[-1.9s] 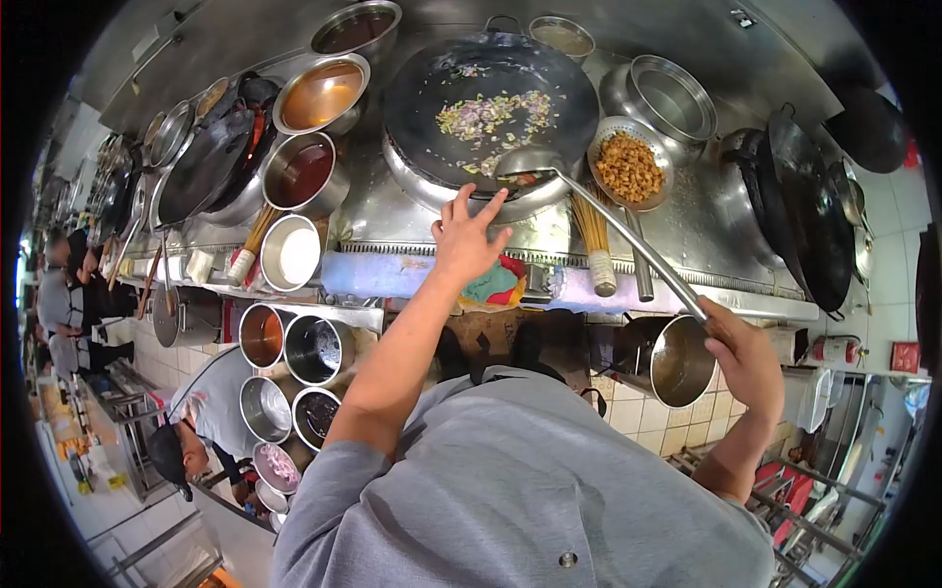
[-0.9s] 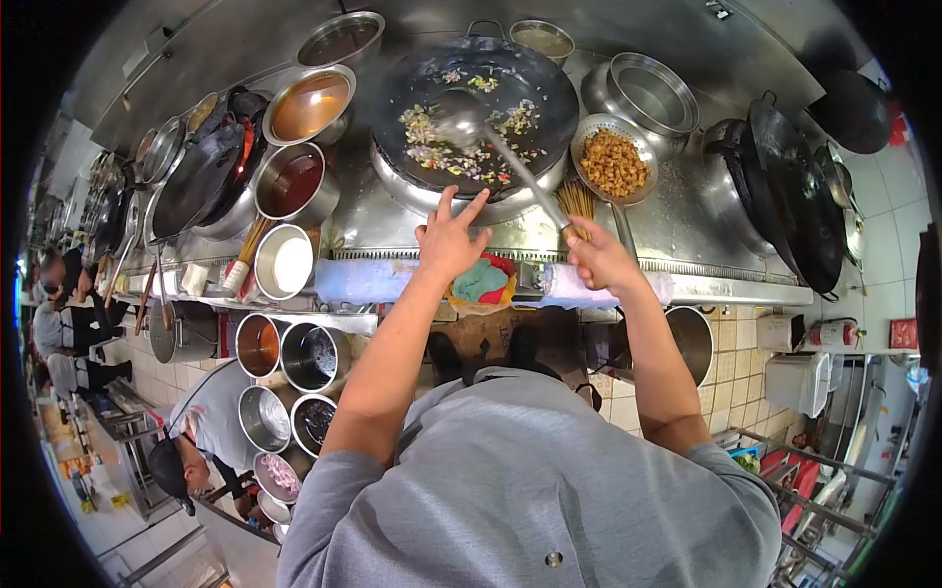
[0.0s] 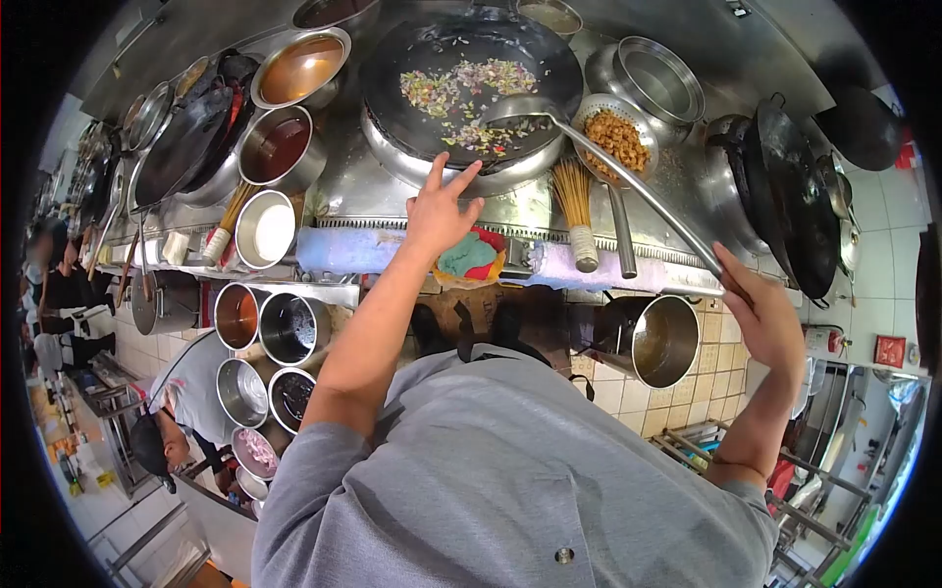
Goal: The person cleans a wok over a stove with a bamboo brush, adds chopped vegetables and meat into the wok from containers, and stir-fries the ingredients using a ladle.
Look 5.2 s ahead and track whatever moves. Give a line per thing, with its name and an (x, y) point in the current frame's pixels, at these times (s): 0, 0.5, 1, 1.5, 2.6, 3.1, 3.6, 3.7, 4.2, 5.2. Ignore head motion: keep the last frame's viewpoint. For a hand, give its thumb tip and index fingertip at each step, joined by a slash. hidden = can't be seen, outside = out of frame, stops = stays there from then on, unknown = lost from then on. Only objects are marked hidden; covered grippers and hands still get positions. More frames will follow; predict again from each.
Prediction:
long-handled steel ladle: (603, 159) (555, 96) (485, 125) (469, 91) (494, 95) (544, 99) (484, 125) (518, 125) (535, 101) (569, 142)
left hand: (477, 203)/(477, 165) (476, 210)/(474, 165) (474, 211)/(474, 164) (474, 208)/(476, 164) (474, 211)/(477, 166) (470, 209)/(474, 166) (478, 184)/(479, 165) (481, 174)/(479, 164) (488, 167)/(479, 167) (516, 197)/(502, 199)
right hand: (723, 296)/(715, 243) (552, 188)/(570, 163) (532, 199)/(527, 186) (509, 178)/(515, 156) (516, 186)/(527, 165) (564, 186)/(569, 166) (557, 220)/(552, 183) (582, 221)/(577, 184) (590, 197)/(590, 160) (667, 289)/(664, 248)

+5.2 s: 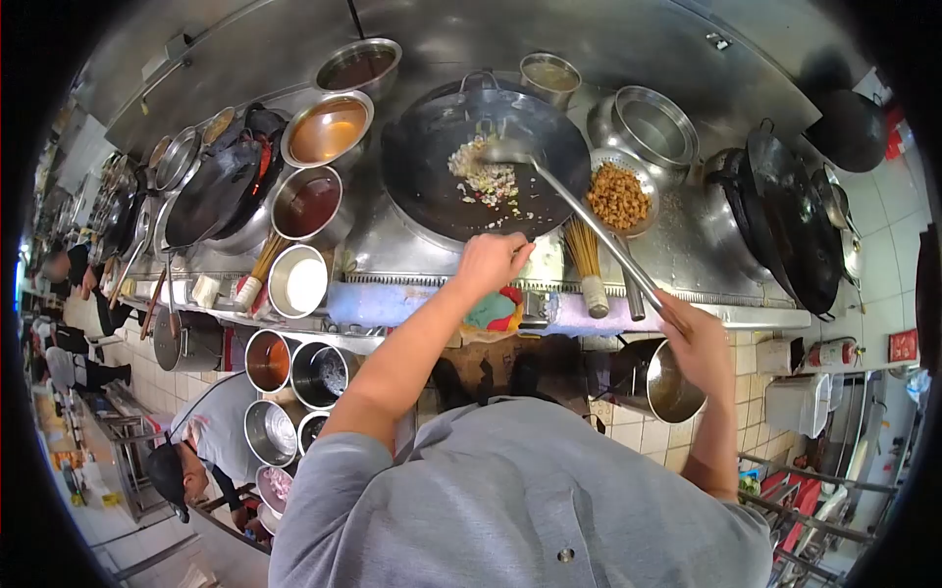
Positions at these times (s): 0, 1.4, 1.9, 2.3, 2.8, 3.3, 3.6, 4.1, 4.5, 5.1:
large black wok: (484, 162) (518, 152) (518, 152) (518, 152) (518, 152) (518, 152) (518, 152) (518, 152) (496, 152) (479, 177)
long-handled steel ladle: (574, 203) (558, 191) (723, 192) (762, 213) (766, 211) (736, 219) (742, 211) (618, 166) (499, 177) (553, 238)
perforated steel strainer with handle: (621, 198) (621, 198) (639, 185) (640, 232) (566, 142) (457, 90) (612, 149) (634, 201) (625, 197) (625, 197)
batch of browned meat pieces: (618, 197) (618, 197) (641, 179) (639, 227) (571, 132) (487, 150) (487, 150) (487, 150) (469, 164) (475, 188)
batch of chopped onions and scallions: (484, 172) (520, 161) (528, 158) (528, 158) (528, 158) (528, 158) (528, 158) (528, 158) hidden hidden
left hand: (532, 254)/(519, 256) (614, 317)/(621, 323) (646, 283)/(642, 284) (643, 334)/(643, 335) (571, 279)/(579, 274) (456, 210)/(438, 193) (608, 248)/(608, 246) (634, 278)/(632, 285) (509, 226)/(496, 231) (537, 254)/(521, 259)
right hand: (667, 324)/(662, 288) (579, 282)/(584, 250) (735, 280)/(727, 259) (781, 322)/(770, 294) (778, 327)/(772, 296) (744, 326)/(744, 299) (747, 326)/(743, 296) (654, 254)/(651, 230) (563, 255)/(559, 226) (659, 331)/(642, 291)

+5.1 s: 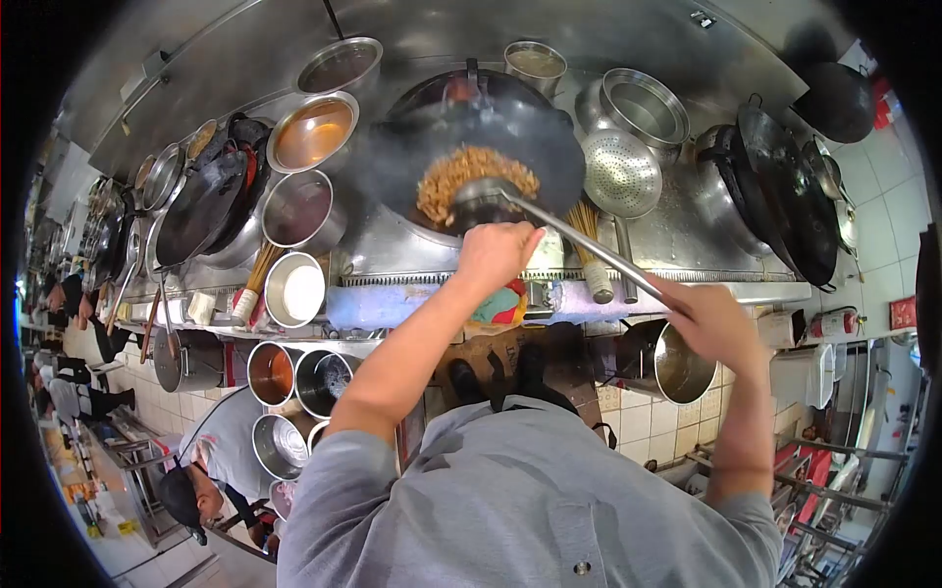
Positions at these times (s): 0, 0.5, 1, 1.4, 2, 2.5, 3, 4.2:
large black wok: (474, 168) (474, 167) (485, 184) (471, 140) (468, 138) (461, 143) (456, 142) (477, 134)
long-handled steel ladle: (556, 225) (589, 245) (534, 173) (560, 165) (528, 141) (337, 226) (280, 382) (553, 144)
batch of browned meat pieces: (471, 179) (471, 170) (471, 98) (466, 135) (456, 139) (436, 163) (436, 163) (473, 139)
left hand: (540, 242)/(523, 249) (537, 256)/(523, 261) (537, 280)/(522, 280) (510, 222)/(504, 221) (504, 220)/(500, 219) (504, 234)/(500, 216) (493, 232)/(496, 219) (501, 221)/(495, 217)
right hand: (670, 312)/(650, 273) (723, 351)/(705, 305) (629, 280)/(620, 244) (628, 256)/(627, 230) (588, 229)/(589, 205) (475, 282)/(457, 258) (354, 383)/(345, 356) (569, 229)/(573, 205)

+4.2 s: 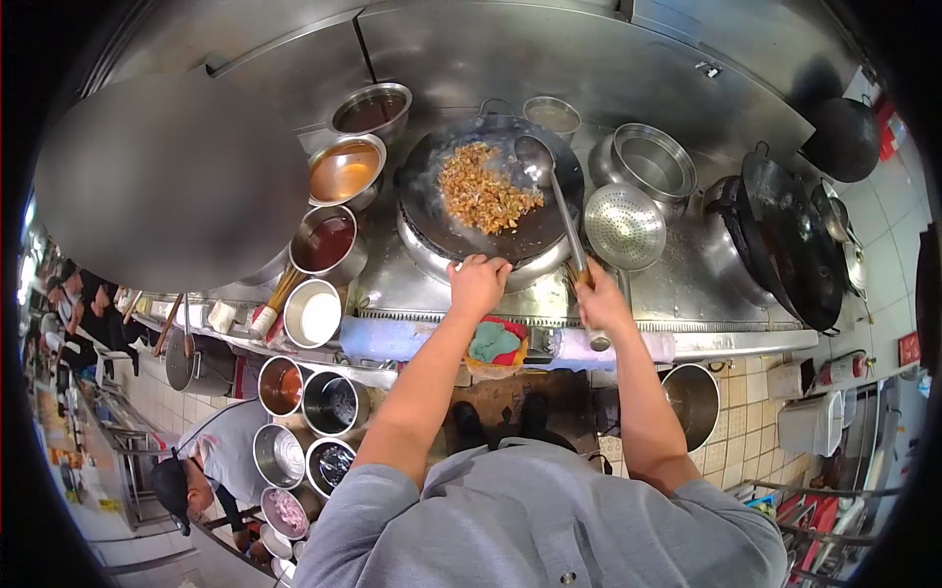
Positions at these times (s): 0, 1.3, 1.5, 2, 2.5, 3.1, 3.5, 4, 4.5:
large black wok: (490, 187) (493, 221) (488, 229) (497, 208) (492, 194) (492, 194) (494, 211) (489, 240) (481, 195)
long-handled steel ladle: (556, 198) (532, 234) (584, 306) (552, 247) (554, 192) (504, 218) (576, 286) (529, 225) (513, 229)
green cloth: (493, 343) (493, 343) (493, 343) (493, 343) (509, 340) (485, 276) (494, 301) (503, 331) (490, 287)
batch of browned meat pieces: (484, 191) (486, 185) (480, 232) (486, 177) (490, 188) (486, 209) (497, 206) (481, 175) (481, 196)
left hand: (506, 268)/(501, 264) (538, 313)/(530, 315) (541, 304)/(530, 304) (534, 299)/(523, 301) (510, 355)/(504, 321) (470, 243)/(492, 262) (502, 285)/(504, 288) (508, 311)/(511, 312) (502, 282)/(508, 283)
right hand: (567, 278)/(573, 256) (622, 332)/(616, 298) (702, 387)/(686, 348) (636, 351)/(630, 316) (566, 277)/(576, 255) (568, 278)/(562, 250) (690, 387)/(674, 343) (609, 325)/(602, 289) (599, 317)/(590, 285)

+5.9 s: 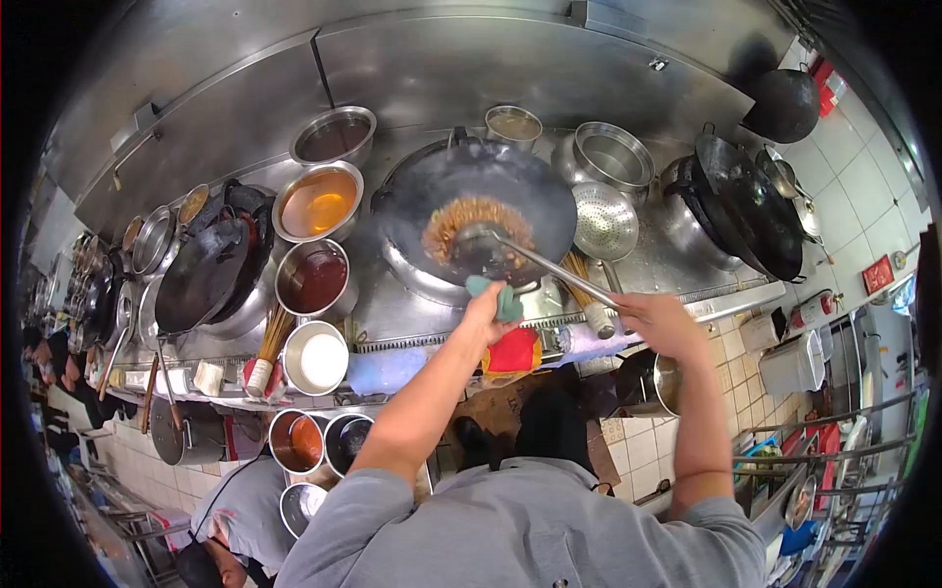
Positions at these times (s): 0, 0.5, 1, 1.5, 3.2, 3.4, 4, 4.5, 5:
large black wok: (477, 213) (475, 208) (471, 207) (478, 207) (478, 207) (478, 207) (472, 209) (473, 207) (487, 247)
long-handled steel ladle: (533, 257) (545, 277) (557, 222) (538, 227) (514, 376) (545, 253) (488, 214) (494, 237) (604, 309)
green cloth: (496, 298) (486, 290) (481, 285) (478, 456) (520, 530) (492, 479) (497, 288) (487, 287) (528, 331)
batch of browned meat pieces: (475, 228) (473, 207) (473, 203) (473, 203) (473, 203) (473, 203) (466, 210) (488, 206) (490, 241)
left hand: (503, 287)/(509, 293) (493, 277)/(496, 280) (468, 256)/(486, 276) (493, 458)/(476, 448) (529, 518)/(514, 519) (505, 475)/(487, 470) (472, 259)/(493, 268) (485, 266)/(490, 273) (533, 311)/(536, 312)
right hand: (628, 321)/(619, 298) (580, 376)/(590, 375) (606, 338)/(595, 335) (604, 331)/(595, 319) (632, 419)/(607, 403) (632, 326)/(615, 307) (534, 270)/(533, 252) (566, 306)/(559, 281) (722, 364)/(701, 332)

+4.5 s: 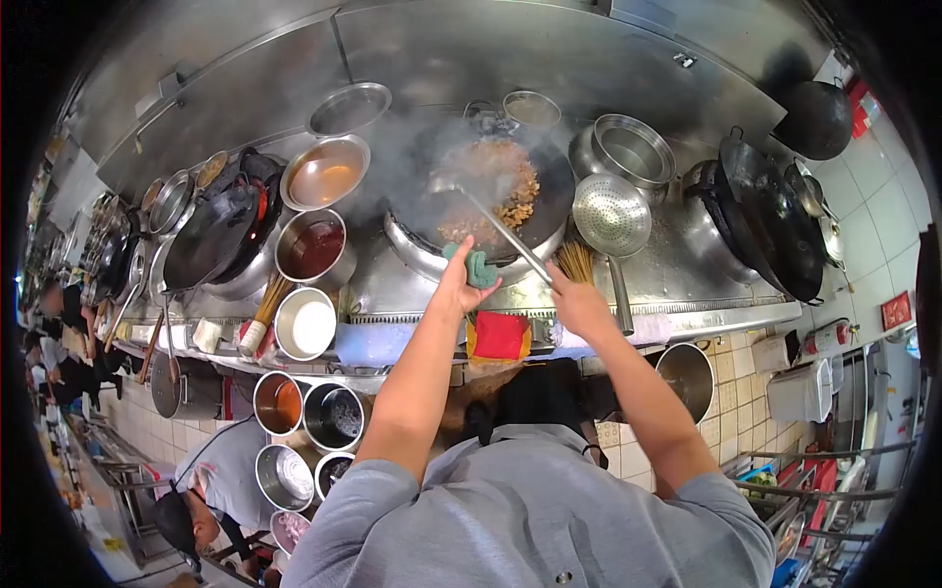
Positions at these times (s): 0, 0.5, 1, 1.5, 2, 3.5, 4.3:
large black wok: (478, 188) (485, 228) (488, 201) (490, 224) (482, 184) (482, 180) (485, 194)
long-handled steel ladle: (489, 218) (586, 300) (534, 233) (525, 204) (540, 228) (544, 225) (543, 248)
green cloth: (474, 268) (505, 317) (490, 283) (498, 325) (482, 261) (480, 258) (494, 275)
batch of browned meat pieces: (493, 188) (485, 221) (483, 186) (477, 165) (472, 187) (479, 208) (475, 177)
left hand: (477, 246)/(482, 254) (516, 296)/(520, 297) (499, 273)/(503, 277) (506, 311)/(511, 312) (489, 249)/(493, 252) (487, 245)/(489, 251) (499, 266)/(502, 271)
right hand: (557, 295)/(553, 269) (712, 378)/(692, 338) (629, 338)/(621, 296) (602, 307)/(596, 276) (567, 360)/(574, 364) (615, 345)/(612, 306) (636, 344)/(627, 306)

